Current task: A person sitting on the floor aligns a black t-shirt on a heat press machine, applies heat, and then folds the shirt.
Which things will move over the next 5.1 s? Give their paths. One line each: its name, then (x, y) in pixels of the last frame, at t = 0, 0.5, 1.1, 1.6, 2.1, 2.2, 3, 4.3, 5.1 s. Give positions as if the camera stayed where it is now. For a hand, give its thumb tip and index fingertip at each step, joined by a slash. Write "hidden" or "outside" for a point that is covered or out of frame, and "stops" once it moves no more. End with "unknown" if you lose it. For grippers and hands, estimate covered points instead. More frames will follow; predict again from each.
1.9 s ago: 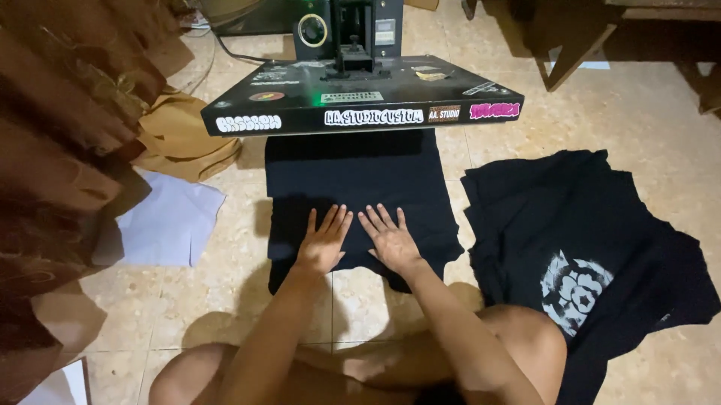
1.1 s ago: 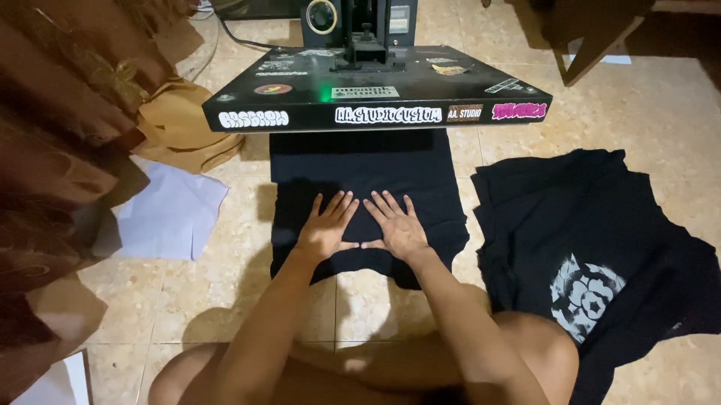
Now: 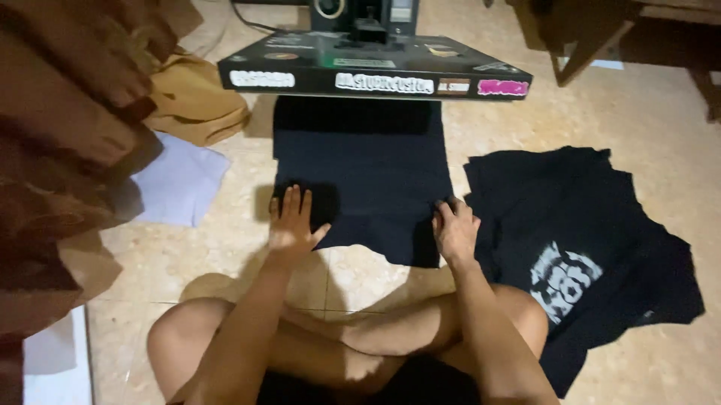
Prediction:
black t-shirt: (360, 178) (360, 180) (361, 180) (362, 175) (362, 173) (362, 174) (363, 181) (358, 188) (304, 234)
left hand: (330, 225)/(309, 192) (294, 217)/(295, 203) (273, 210)/(270, 202) (277, 218)/(265, 204) (271, 206)/(269, 206) (298, 211)/(294, 208) (256, 226)/(261, 230) (362, 227)/(366, 201) outside
right hand: (435, 217)/(437, 206) (445, 225)/(448, 220) (391, 223)/(395, 201) (298, 218)/(297, 203) (321, 167)/(322, 171) (314, 169)/(313, 171) (295, 228)/(298, 227) (606, 97)/(591, 118) outside

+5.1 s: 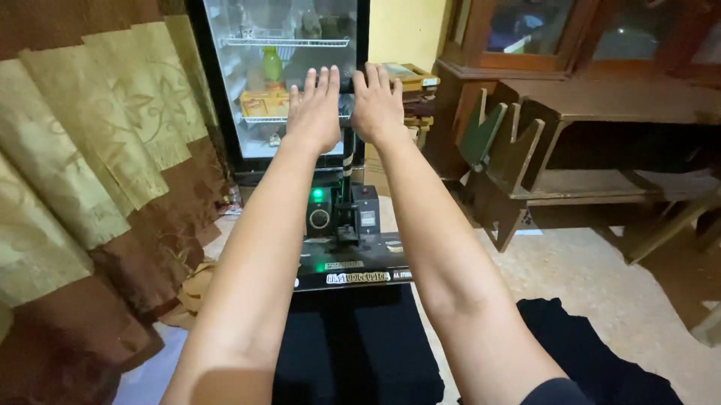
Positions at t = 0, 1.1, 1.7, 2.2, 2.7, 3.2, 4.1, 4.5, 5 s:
black sticker-covered heat press lid with handle: (347, 256) (356, 301) (355, 302) (355, 300) (356, 310) (362, 340) (358, 301) (359, 304) (359, 307)
left hand: (319, 121)/(333, 68) (365, 359)/(358, 359) (364, 379)/(364, 383) (364, 372)/(362, 380) (361, 367)/(363, 374) (361, 366)/(362, 374) (362, 396)/(359, 386) (362, 390)/(360, 386) (362, 398)/(360, 386)
right hand: (366, 103)/(354, 75) (375, 354)/(384, 349) (380, 375)/(386, 386) (378, 375)/(383, 387) (377, 376)/(382, 388) (373, 376)/(377, 384) (374, 385)/(376, 392) (373, 387)/(376, 394) (372, 394)/(376, 394)

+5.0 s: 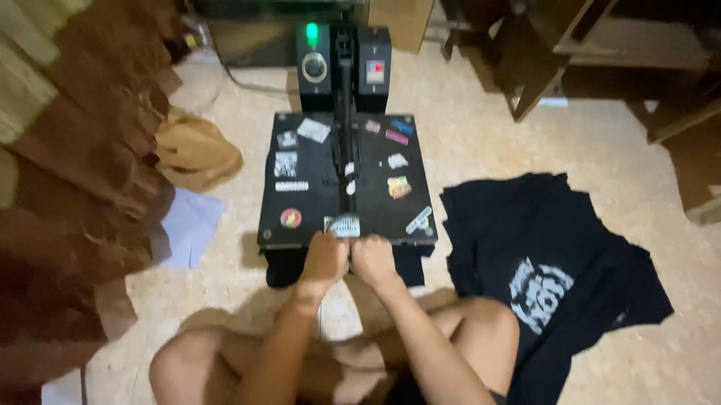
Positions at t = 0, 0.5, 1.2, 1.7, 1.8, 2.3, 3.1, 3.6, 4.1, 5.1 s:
right hand: (355, 252)/(359, 253) (350, 253)/(354, 248) (351, 265)/(369, 209) (350, 264)/(370, 214) (351, 265)/(370, 215) (351, 265)/(369, 215) (350, 257)/(343, 230) (350, 253)/(347, 245) stops

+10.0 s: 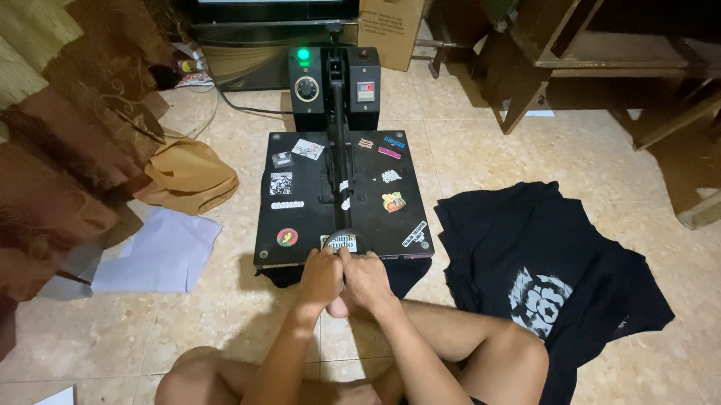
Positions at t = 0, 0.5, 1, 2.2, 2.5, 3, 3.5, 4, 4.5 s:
left hand: (342, 275)/(337, 273) (342, 273)/(337, 272) (342, 274)/(336, 274) (334, 270)/(341, 244) (335, 228)/(333, 231) (330, 234)/(332, 234) stops
right hand: (344, 275)/(343, 261) (344, 275)/(344, 262) (343, 274)/(344, 261) (345, 266)/(341, 237) (335, 282)/(344, 266) stops

